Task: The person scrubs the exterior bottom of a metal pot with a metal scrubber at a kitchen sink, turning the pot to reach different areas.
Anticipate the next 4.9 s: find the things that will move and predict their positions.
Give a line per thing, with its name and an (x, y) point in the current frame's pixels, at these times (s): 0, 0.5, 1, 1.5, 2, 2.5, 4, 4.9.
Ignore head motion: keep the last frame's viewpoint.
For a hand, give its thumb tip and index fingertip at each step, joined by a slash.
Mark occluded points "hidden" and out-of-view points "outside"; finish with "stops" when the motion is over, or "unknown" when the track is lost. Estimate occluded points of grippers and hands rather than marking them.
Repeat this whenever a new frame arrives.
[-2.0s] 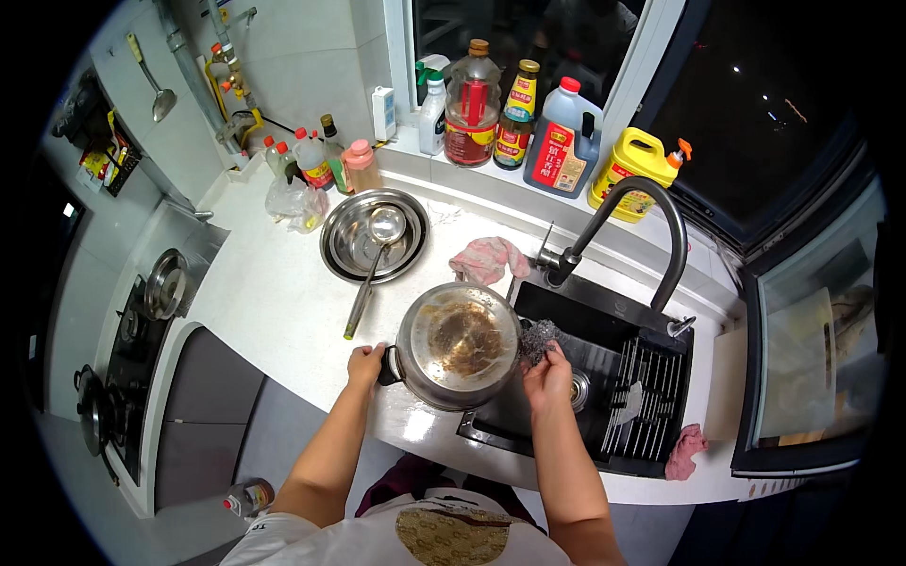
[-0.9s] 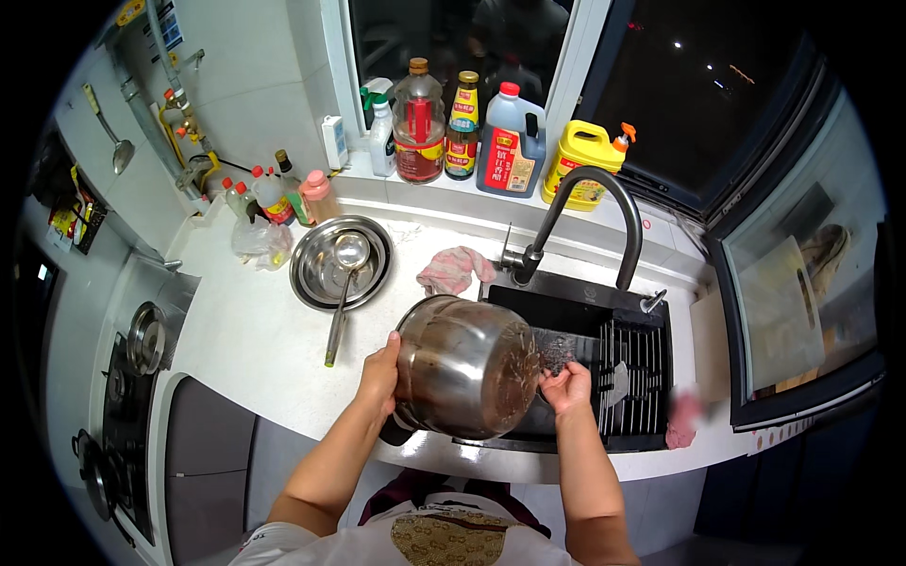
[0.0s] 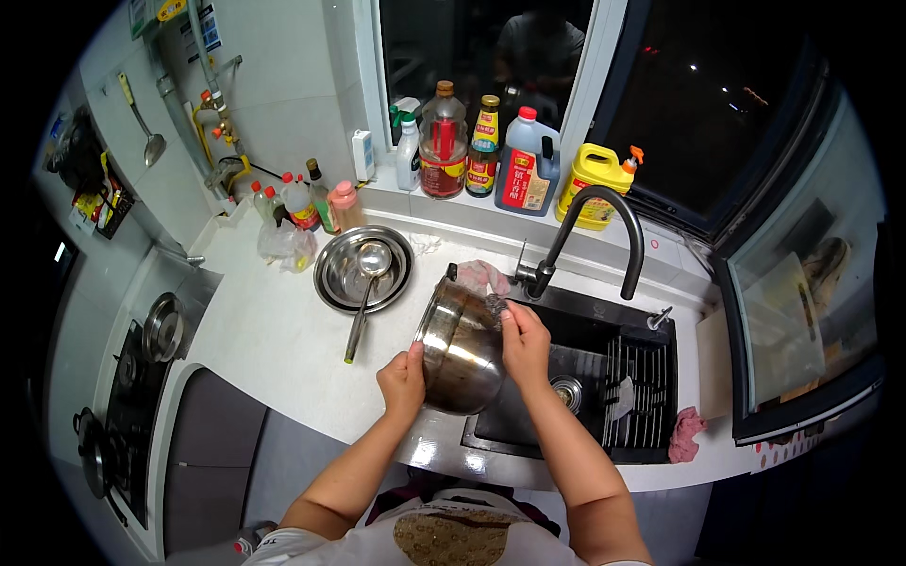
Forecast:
stainless steel pot with black handles: (462, 347) (461, 358) (443, 374) (443, 380) (445, 379) (443, 387) (450, 380) (455, 375)
steel wool scrubber: (495, 304) (485, 315) (465, 353) (458, 320) (442, 334) (426, 347) hidden hidden
left hand: (417, 343)/(419, 373) (416, 359)/(415, 385) (395, 387)/(398, 408) (393, 397)/(401, 415) (397, 398)/(401, 408) (407, 384)/(400, 404) (408, 379)/(402, 400) (410, 365)/(402, 387)
right hand: (507, 315)/(504, 305) (485, 330)/(484, 320) (472, 351)/(464, 335) (460, 334)/(452, 321) (455, 323)/(446, 319) (440, 347)/(424, 341) (478, 354)/(460, 345) (494, 385)/(481, 373)

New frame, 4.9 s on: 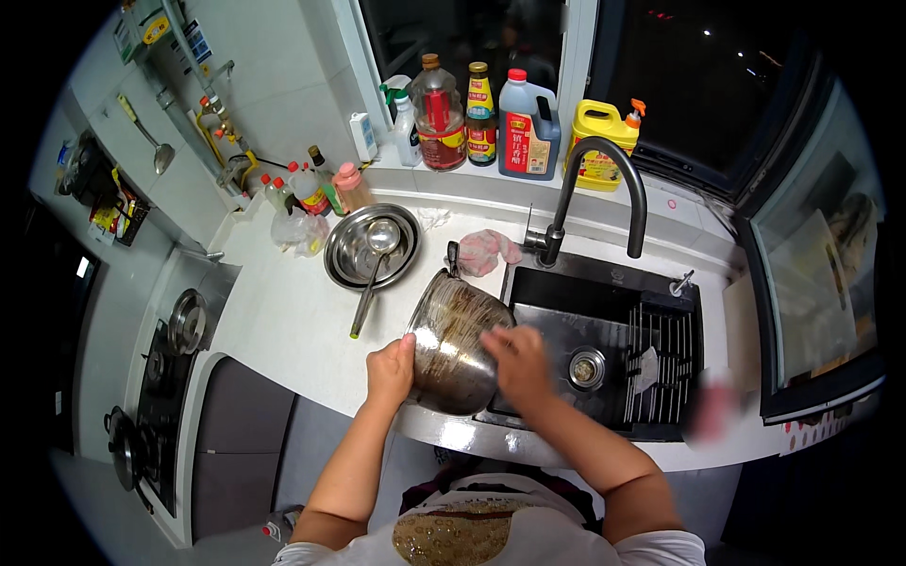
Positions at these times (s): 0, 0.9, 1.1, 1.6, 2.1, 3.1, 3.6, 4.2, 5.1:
stainless steel pot with black handles: (459, 345) (457, 332) (457, 338) (455, 344) (465, 340) (458, 328) (470, 320) (478, 301) (467, 316)
steel wool scrubber: hidden hidden hidden hidden hidden (500, 333) (478, 337) (457, 341) hidden
left hand: (410, 335)/(406, 359) (424, 306)/(420, 329) (424, 313)/(418, 336) (413, 334)/(411, 358) (414, 332)/(413, 356) (425, 292)/(421, 318) (437, 279)/(429, 302) (435, 325)/(435, 328) (435, 338)/(437, 330)
right hand: (497, 355)/(482, 341) (462, 335)/(449, 325) (471, 331)/(451, 325) (475, 328)/(456, 324) (482, 315)/(467, 309) (523, 358)/(509, 348) (485, 379)/(477, 363) (467, 353)/(454, 340) (464, 321)/(442, 303)

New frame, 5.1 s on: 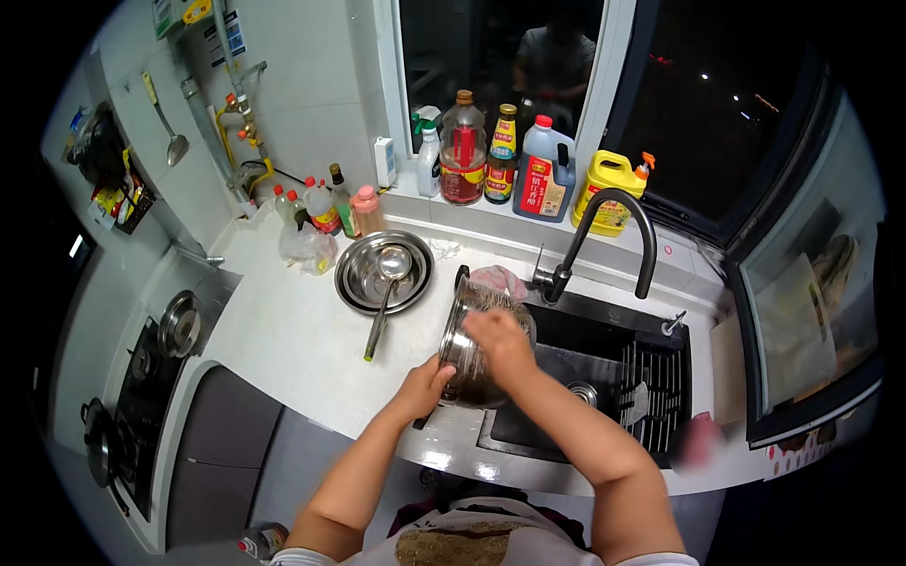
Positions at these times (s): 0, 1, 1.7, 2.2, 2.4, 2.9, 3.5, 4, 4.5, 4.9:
stainless steel pot with black handles: (480, 347) (473, 357) (470, 360) (466, 361) (473, 343) (472, 346) (471, 353) (476, 341) (472, 355) (471, 357)
steel wool scrubber: hidden (464, 317) (452, 329) (444, 337) (441, 340) hidden hidden (430, 364) hidden hidden
left hand: (449, 367)/(449, 359) (440, 380)/(440, 374) (430, 385)/(431, 387) (421, 368)/(418, 381) (424, 363)/(419, 373) (452, 379)/(429, 369) (459, 379)/(440, 365) (458, 381)/(439, 370) (453, 388)/(437, 378) (449, 390)/(436, 378)
right hand: (479, 351)/(461, 333) (463, 348)/(455, 328) (455, 357)/(446, 345) (452, 351)/(444, 335) (445, 364)/(438, 349) (447, 360)/(441, 343) (453, 337)/(446, 327) (442, 344)/(442, 343) stops

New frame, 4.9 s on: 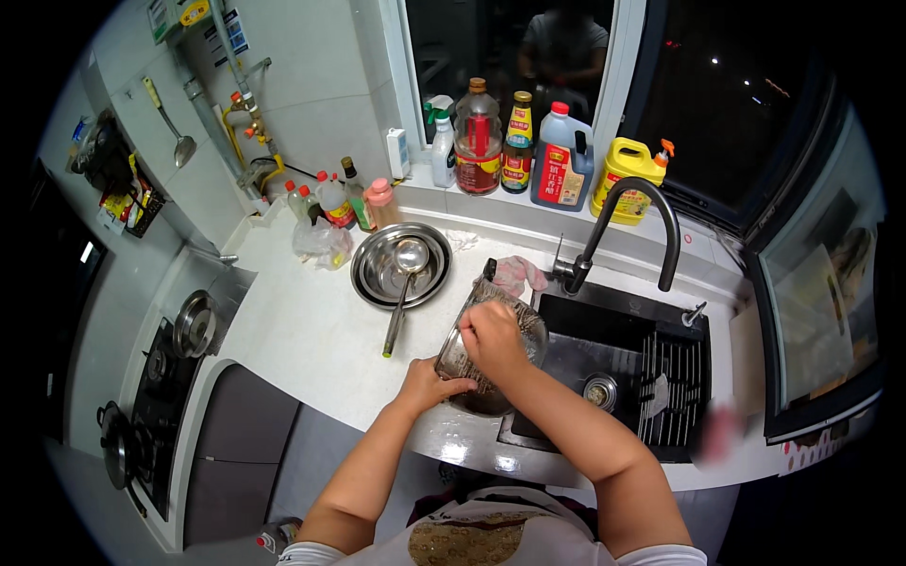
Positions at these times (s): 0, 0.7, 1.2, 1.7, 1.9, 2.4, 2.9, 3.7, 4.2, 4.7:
stainless steel pot with black handles: (491, 351) (482, 359) (477, 366) (475, 371) (477, 369) (476, 367) (486, 346) stops
steel wool scrubber: hidden hidden (482, 299) (478, 313) (477, 305) (460, 345) (441, 388) (458, 356) (468, 337) (472, 326)
left hand: (470, 385)/(456, 374) (467, 402)/(450, 391) (462, 417)/(448, 406) (462, 424)/(449, 411) (463, 423)/(449, 410) (465, 416)/(451, 406) (466, 408)/(452, 397) (467, 403)/(453, 381) (441, 357)/(437, 370) (443, 355)/(438, 358)
right hand: (459, 338)/(463, 334) (461, 332)/(463, 331) (470, 301)/(476, 295) (465, 310)/(473, 303) (465, 306)/(472, 300) (463, 308)/(471, 303) (449, 368)/(449, 365) (450, 359)/(450, 348) (455, 342)/(457, 332) (463, 341)/(456, 331)

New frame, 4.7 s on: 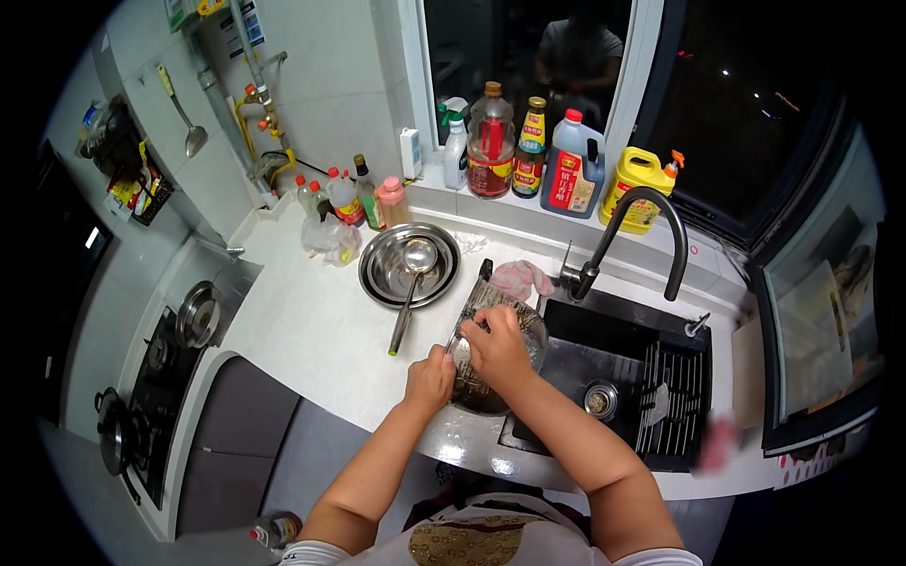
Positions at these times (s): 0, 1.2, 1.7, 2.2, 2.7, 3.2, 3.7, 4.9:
stainless steel pot with black handles: (495, 348) (494, 341) (496, 332) (484, 357) (481, 368) (480, 370) stops
steel wool scrubber: (480, 328) (457, 360) hidden hidden hidden hidden hidden hidden
left hand: (450, 356)/(444, 358) (440, 365)/(440, 366) (455, 322)/(458, 341) (448, 352)/(439, 373) (448, 344)/(437, 366) (446, 347)/(435, 370) (441, 351)/(432, 373) (439, 356)/(431, 376)
right hand: (471, 343)/(464, 332) (464, 366)/(456, 360) (500, 331)/(495, 320) (502, 352)/(499, 342) (496, 349)/(487, 341) (495, 359)/(485, 350) (488, 354)/(478, 345) (490, 346)/(483, 341)

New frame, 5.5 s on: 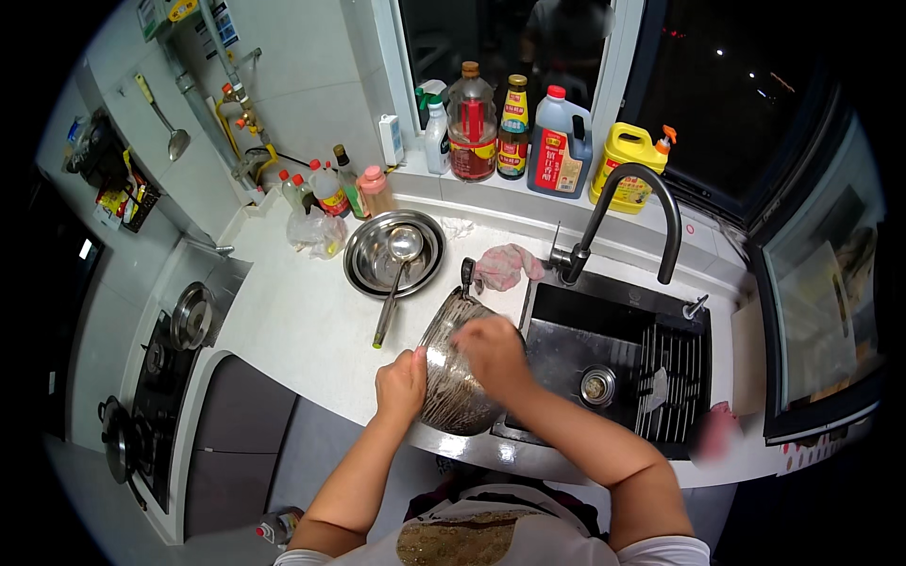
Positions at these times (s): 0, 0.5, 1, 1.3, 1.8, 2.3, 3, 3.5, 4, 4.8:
steel wool scrubber: hidden (467, 356) (481, 271) (477, 271) (487, 272) (494, 277) (492, 270) (493, 274) (492, 280) (491, 268)
left hand: (422, 348)/(416, 369) (429, 344)/(420, 361) (448, 317)/(433, 340) (445, 327)/(430, 351) (443, 329)/(429, 355) (441, 334)/(427, 358) (442, 332)/(427, 356) (443, 331)/(429, 355) (443, 331)/(429, 355) (436, 341)/(422, 361)
right hand: (471, 340)/(459, 333) (469, 365)/(457, 354) (478, 286)/(474, 266) (479, 277)/(475, 261) (482, 284)/(479, 268) (495, 290)/(484, 279) (499, 281)/(491, 272) (502, 284)/(491, 273) (501, 288)/(491, 281) (492, 274)/(491, 266)

